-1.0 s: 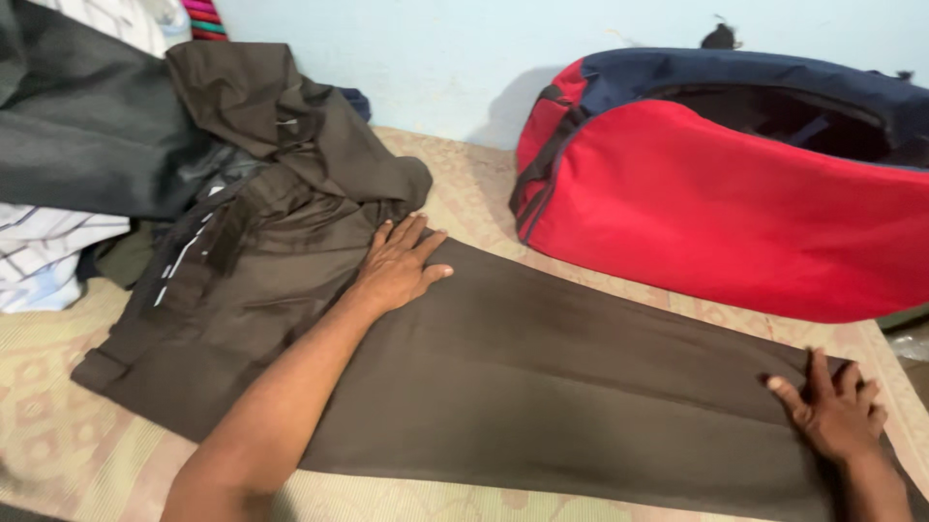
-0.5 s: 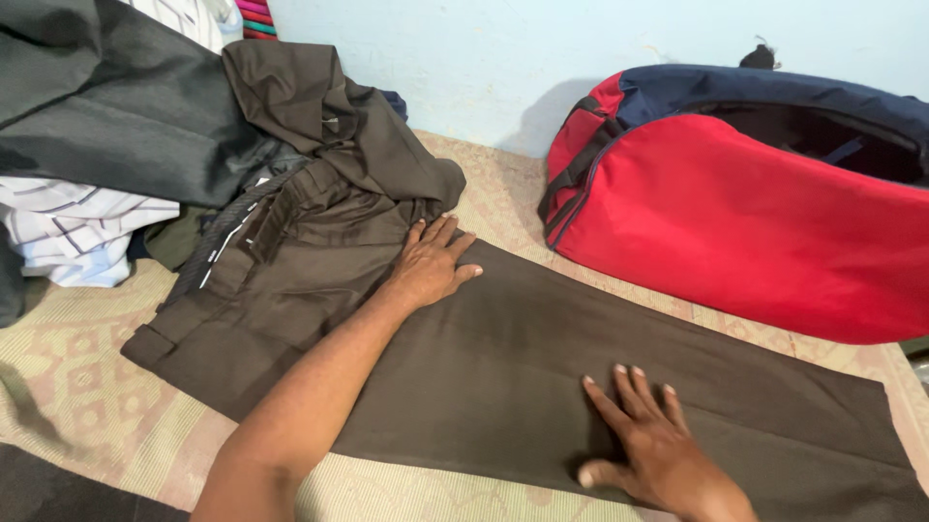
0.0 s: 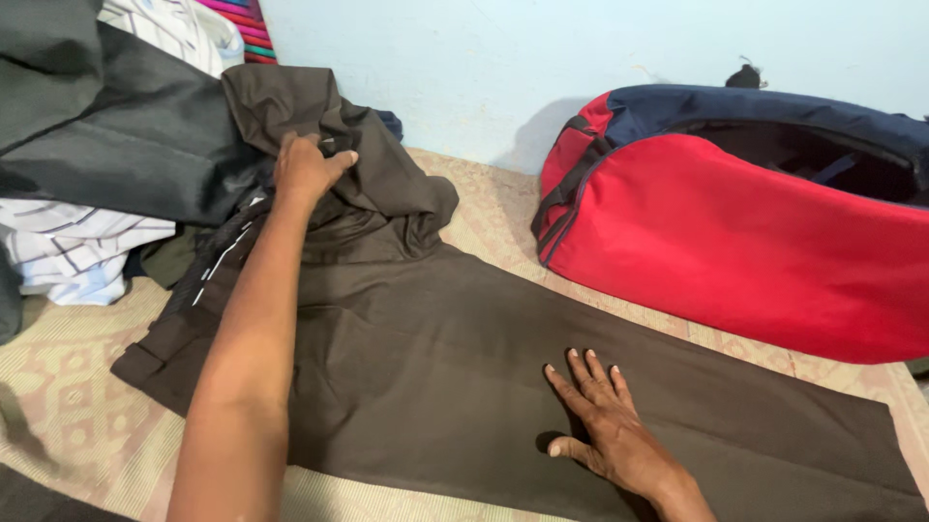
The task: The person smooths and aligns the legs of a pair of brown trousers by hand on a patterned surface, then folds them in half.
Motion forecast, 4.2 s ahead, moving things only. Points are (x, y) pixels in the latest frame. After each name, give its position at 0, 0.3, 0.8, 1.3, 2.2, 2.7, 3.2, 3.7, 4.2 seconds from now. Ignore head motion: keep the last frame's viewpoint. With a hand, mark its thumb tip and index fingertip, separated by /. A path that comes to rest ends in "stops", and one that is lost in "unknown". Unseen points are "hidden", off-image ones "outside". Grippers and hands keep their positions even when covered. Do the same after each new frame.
brown trousers: (450, 348) (446, 351) (442, 351) (484, 336) (491, 362) (484, 361) (482, 350) (483, 363) (487, 363)
left hand: (352, 156)/(316, 139) (361, 168)/(327, 139) (311, 130)/(303, 126) (635, 401)/(681, 367) (311, 210)/(307, 186) (284, 203)/(284, 185) (257, 208)/(253, 191) (254, 207)/(268, 201) (230, 189)/(220, 179)
right hand: (546, 453)/(547, 368) (547, 457)/(545, 371) (549, 455)/(547, 370) (596, 382)/(617, 356) (647, 372)/(645, 381) (588, 344)/(620, 302) (635, 321)/(640, 314) (590, 347)/(599, 337) (643, 324)/(650, 319)

